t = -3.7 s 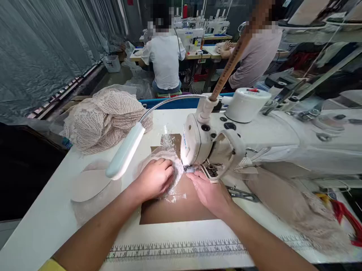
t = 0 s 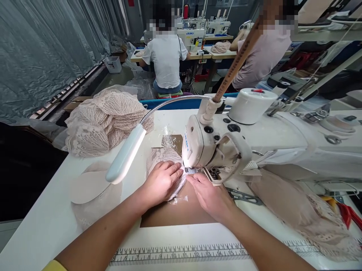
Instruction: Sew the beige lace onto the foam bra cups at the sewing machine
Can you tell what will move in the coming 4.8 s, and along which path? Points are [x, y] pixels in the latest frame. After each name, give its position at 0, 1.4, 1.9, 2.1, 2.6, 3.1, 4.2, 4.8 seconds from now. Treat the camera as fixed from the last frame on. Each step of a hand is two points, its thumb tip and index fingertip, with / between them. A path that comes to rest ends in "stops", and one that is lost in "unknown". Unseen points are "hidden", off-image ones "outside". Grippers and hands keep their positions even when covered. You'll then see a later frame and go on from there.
left hand: [178, 180]/[183, 171] [179, 190]/[179, 189] [178, 191]/[189, 184] [179, 192]/[188, 183] [180, 191]/[187, 183] [179, 190]/[184, 188] [182, 185]/[188, 178] [183, 193]/[188, 188]
right hand: [197, 184]/[185, 176] [198, 194]/[183, 191] [199, 189]/[187, 186] [201, 191]/[188, 189] [201, 185]/[188, 177] [199, 192]/[185, 188] [199, 188]/[186, 183] [199, 185]/[186, 177]

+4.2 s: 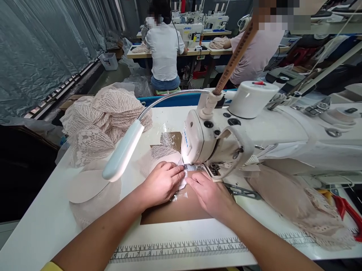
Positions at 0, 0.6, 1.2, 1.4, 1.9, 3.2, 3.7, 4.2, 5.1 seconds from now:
beige lace-covered foam bra cup: [164, 164] [161, 166] [159, 163] [157, 161] [153, 154] [145, 157] stops
beige lace-covered foam bra cup: [94, 193] [94, 193] [94, 193] [94, 193] [94, 193] [94, 193] [94, 193] [94, 193] [178, 213]
beige lace piece: [90, 145] [90, 145] [90, 145] [90, 145] [90, 145] [72, 143] [76, 103] [71, 112] hidden
left hand: [182, 182]/[187, 174] [182, 190]/[188, 185] [181, 182]/[187, 174] [178, 176]/[185, 169] [168, 164]/[174, 157] [47, 146]/[53, 148] [44, 84]/[47, 86] [59, 137]/[59, 138] [172, 191]/[172, 187]
right hand: [199, 184]/[186, 180] [199, 182]/[186, 173] stops

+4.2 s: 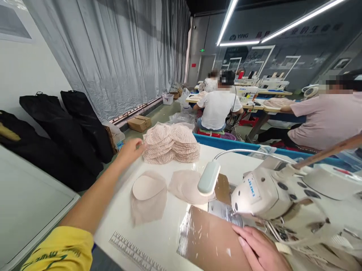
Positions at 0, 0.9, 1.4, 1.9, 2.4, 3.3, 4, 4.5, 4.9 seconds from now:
beige lace-covered foam bra cup: [149, 195] [221, 268] [227, 269] [225, 267] [220, 261] [215, 241] [211, 232] [208, 229] [209, 227]
left hand: [147, 147]/[144, 146] [217, 235]/[217, 231] [222, 226]/[222, 223] [232, 247]/[234, 242] [228, 244]/[234, 226] [230, 247]/[233, 234] [224, 228]/[232, 223] [221, 232]/[235, 232] [221, 232]/[235, 226]
right hand: [243, 240]/[233, 227] [242, 267]/[236, 265] [243, 250]/[238, 249] [243, 247]/[236, 242] [239, 245]/[234, 228] [252, 244]/[234, 231] [249, 243]/[231, 226] [248, 244]/[232, 225] [246, 241]/[233, 226]

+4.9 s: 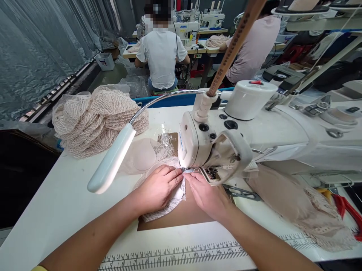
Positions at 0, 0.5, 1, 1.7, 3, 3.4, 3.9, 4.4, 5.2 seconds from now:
beige lace-covered foam bra cup: [165, 189] [166, 185] [166, 180] [165, 175] [164, 169] [163, 168] [162, 164] [159, 161] [158, 183]
left hand: [175, 188]/[185, 176] [173, 187]/[185, 178] [176, 181]/[184, 171] [176, 191]/[185, 181] [178, 189]/[184, 172] [179, 188]/[185, 177] [177, 181]/[184, 174] [177, 179]/[181, 169] [182, 196]/[185, 180]
right hand: [195, 182]/[186, 175] [195, 182]/[184, 176] [194, 183]/[182, 176] [194, 185]/[181, 179] [197, 194]/[184, 190] [199, 195]/[187, 194] [199, 184]/[184, 173] [197, 182]/[186, 175] [197, 186]/[185, 181]

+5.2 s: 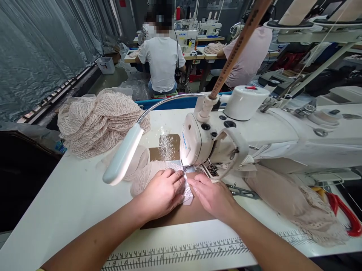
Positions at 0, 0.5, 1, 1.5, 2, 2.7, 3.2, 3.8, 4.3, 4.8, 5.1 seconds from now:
beige lace-covered foam bra cup: [161, 182] [161, 178] [162, 175] [161, 176] [160, 171] [157, 161] [156, 159] [174, 221] [173, 229] [170, 236] [170, 237]
dark metal thread snips: [241, 192] [241, 192] [241, 192] [241, 192] [241, 192] [241, 192] [241, 192] [229, 189] [217, 194] [188, 198] [185, 199]
left hand: [184, 194]/[186, 180] [177, 200]/[182, 187] [177, 182]/[171, 192] [181, 192]/[185, 184] [179, 186]/[184, 179] [171, 176]/[180, 169] [170, 171]/[174, 165] [170, 211]/[175, 185] [179, 201]/[175, 197] [179, 206]/[176, 207] [180, 206]/[170, 211]
right hand: [198, 185]/[187, 180] [196, 188]/[186, 183] [190, 185]/[184, 183] [191, 194]/[193, 201] [192, 189]/[188, 192] [188, 186]/[183, 177] [196, 189]/[187, 181] [247, 196]/[226, 185] [221, 198]/[207, 185] [183, 200]/[175, 192] [179, 199]/[176, 199]

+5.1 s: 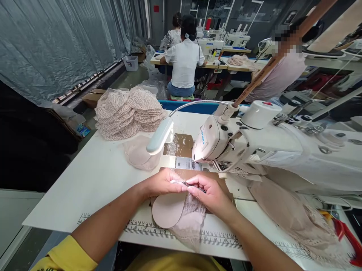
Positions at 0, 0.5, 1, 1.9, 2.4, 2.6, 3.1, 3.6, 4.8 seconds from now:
beige lace-covered foam bra cup: [143, 153] [143, 153] [143, 153] [143, 153] [143, 153] [143, 153] [155, 166] [158, 190] [163, 207]
beige lace-covered foam bra cup: [178, 212] [178, 216] [178, 217] [184, 220] [183, 224] [184, 224] [181, 221] [211, 226] [210, 222]
dark metal thread snips: [193, 187] [193, 188] [194, 187] [197, 192] [198, 192] [195, 193] [186, 203] [198, 184] [191, 184]
left hand: [189, 190]/[179, 194] [189, 192]/[173, 193] [189, 193]/[183, 197] [178, 199]/[175, 198] [187, 192]/[187, 195] [188, 195]/[185, 201] [168, 164]/[166, 158] [169, 170]/[168, 171] [183, 187]/[182, 188]
right hand: [188, 186]/[184, 186] [188, 190]/[184, 187] [185, 189]/[183, 177] [189, 193]/[184, 194] [193, 194]/[187, 190] [190, 195]/[184, 192] [189, 205]/[180, 196] [189, 187]/[185, 179] [185, 186]/[182, 184]

